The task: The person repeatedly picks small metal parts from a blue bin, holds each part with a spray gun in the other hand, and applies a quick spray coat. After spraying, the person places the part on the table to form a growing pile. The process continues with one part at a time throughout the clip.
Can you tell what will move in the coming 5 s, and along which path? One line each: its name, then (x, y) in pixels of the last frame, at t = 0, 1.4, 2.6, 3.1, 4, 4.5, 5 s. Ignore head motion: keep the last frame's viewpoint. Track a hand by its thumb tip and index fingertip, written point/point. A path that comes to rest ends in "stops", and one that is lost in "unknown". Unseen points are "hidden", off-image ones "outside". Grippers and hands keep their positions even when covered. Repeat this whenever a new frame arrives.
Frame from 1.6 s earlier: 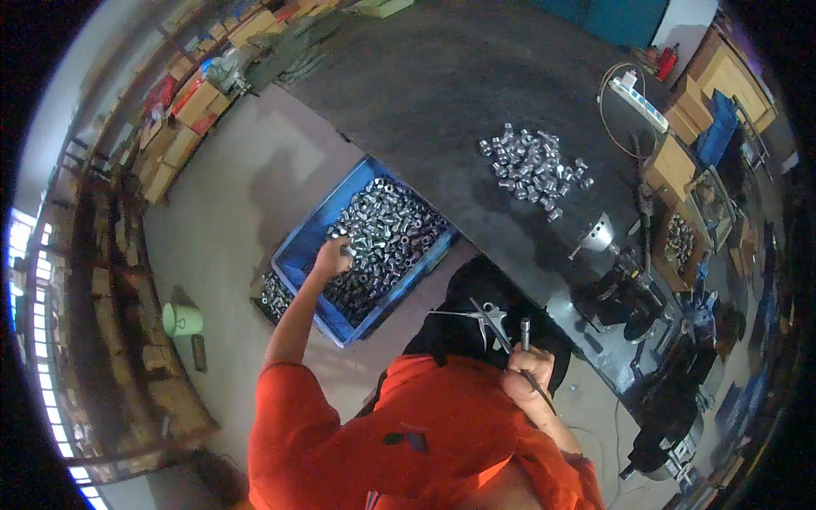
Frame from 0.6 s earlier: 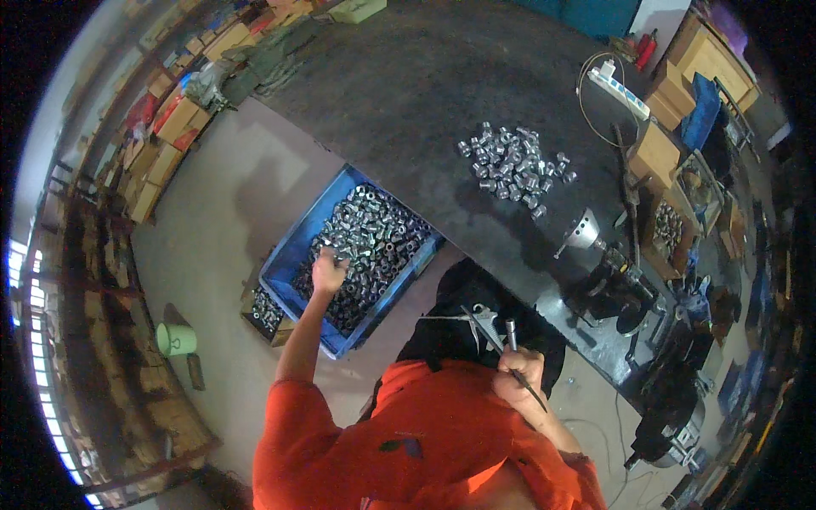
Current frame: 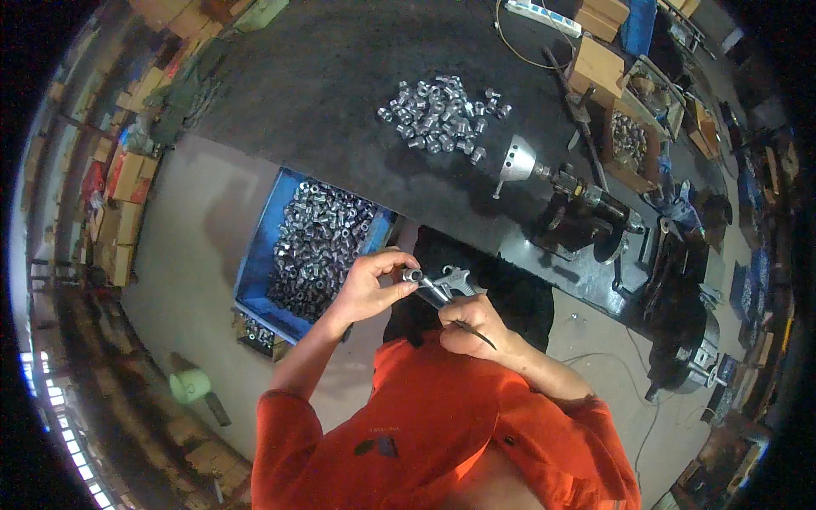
long thin metal file: (454, 319) (455, 332) (448, 325) (477, 326) (465, 323) (475, 318) (494, 305)
short steel gauge rod: (437, 295) (437, 300) (443, 297) (484, 308) (459, 310) (477, 305) (508, 289)
small steel fitting: (411, 274) (419, 283) (425, 281) (394, 260) (382, 244) (405, 238) (427, 219)
left hand: (414, 288)/(415, 271) (419, 276)/(420, 281) (424, 287)/(434, 281) (396, 267)/(398, 251) (391, 250)/(389, 243) (411, 248)/(413, 233) (433, 228)/(432, 211)
right hand: (445, 332)/(459, 329) (446, 338)/(454, 334) (453, 337)/(468, 336) (478, 345)/(499, 344) (459, 350)/(475, 345) (466, 345)/(487, 341) (490, 327)/(506, 328)

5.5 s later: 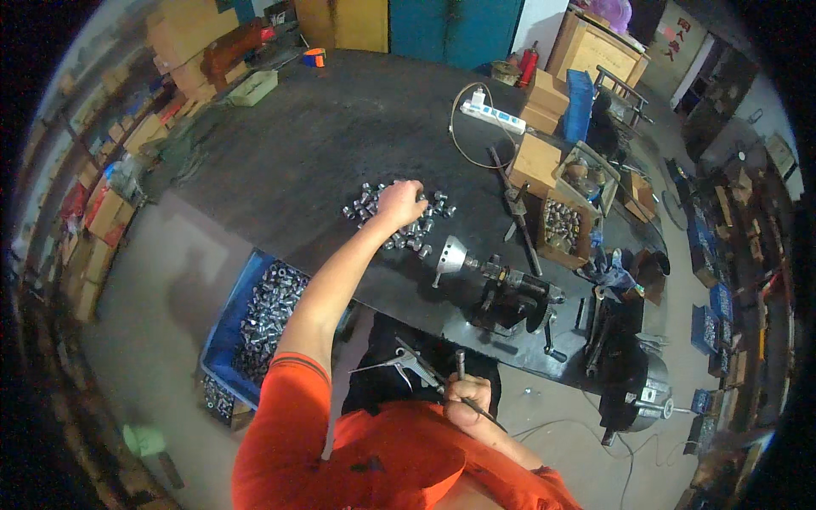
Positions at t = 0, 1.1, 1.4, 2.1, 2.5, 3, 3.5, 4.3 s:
long thin metal file: (462, 397) (427, 384) (418, 384) (415, 388) (412, 386) (418, 385) (424, 387) (407, 392)
short steel gauge rod: (460, 366) (415, 367) (407, 363) (402, 371) (405, 369) (411, 367) (415, 369) (391, 373)
left hand: (426, 202)/(420, 191) (385, 321)/(405, 318) (344, 320)/(351, 316) (387, 357)/(397, 364) (348, 387)/(348, 383) (337, 389)/(343, 386) (274, 356)/(270, 354) (350, 343)/(367, 358)
right hand: (447, 396)/(458, 401) (424, 395)/(433, 396) (416, 395)/(424, 392) (408, 397)/(417, 394) (417, 395)/(426, 395) (422, 396)/(430, 394) (425, 399)/(434, 396) (405, 404)/(413, 400)

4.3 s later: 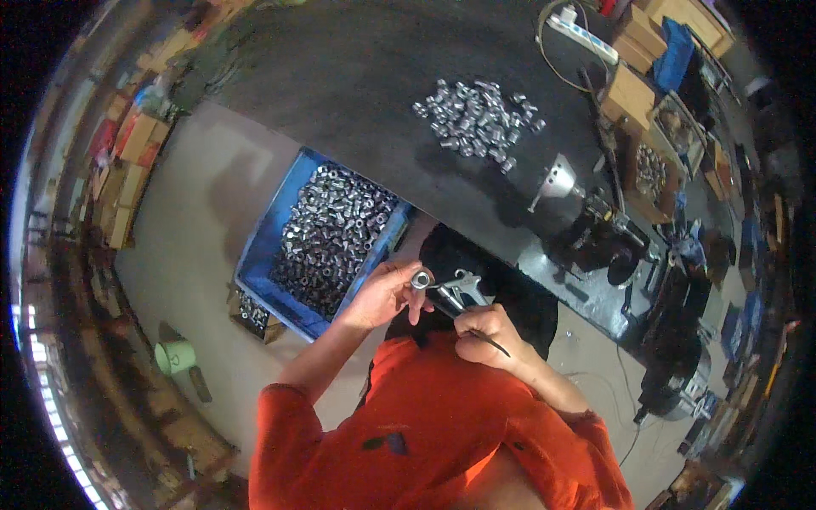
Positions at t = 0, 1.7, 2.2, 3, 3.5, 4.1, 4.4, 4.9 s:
long thin metal file: (468, 328) (490, 329) (470, 335) (494, 331) (513, 341) (513, 343) (494, 325) (494, 324)
short steel gauge rod: (453, 303) (498, 314) (452, 295) (497, 314) (512, 310) (511, 308) (500, 300) (498, 298)
small steel fitting: (421, 279) (411, 259) (432, 279) (430, 221) (499, 111) hidden hidden hidden
left hand: (411, 263)/(428, 282) (413, 264)/(417, 250) (431, 283)/(438, 268) (444, 231)/(439, 222) (505, 122)/(498, 108) (405, 146)/(403, 136) (286, 250)/(287, 243) (301, 254)/(290, 251)
right hand: (463, 341)/(473, 339) (491, 353)/(509, 353) (455, 334)/(470, 332) (486, 350)/(505, 352) (500, 345)/(511, 350) (499, 344)/(508, 348) (491, 338)/(498, 340) (492, 337)/(496, 340)

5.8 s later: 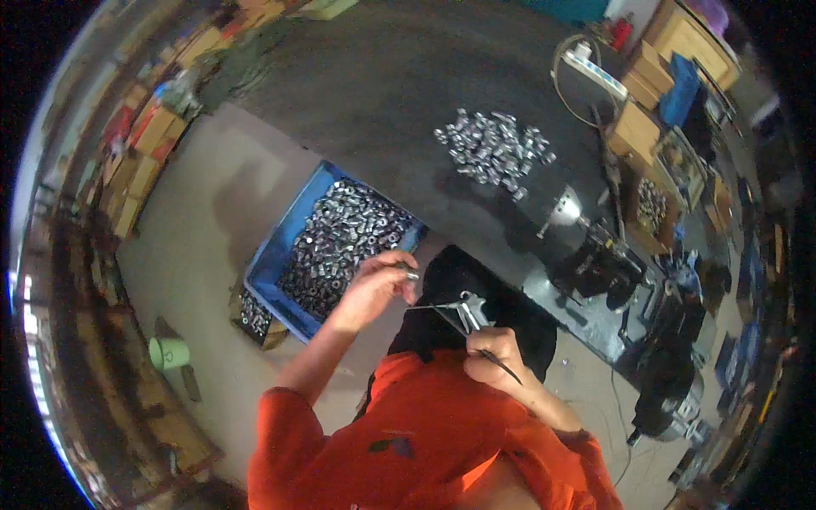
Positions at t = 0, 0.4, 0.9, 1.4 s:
small steel fitting: (408, 272) (441, 293) (449, 301) (454, 298)
left hand: (402, 271)/(411, 266) (436, 273)/(451, 299) (461, 304)/(458, 305) (451, 303)/(460, 289)

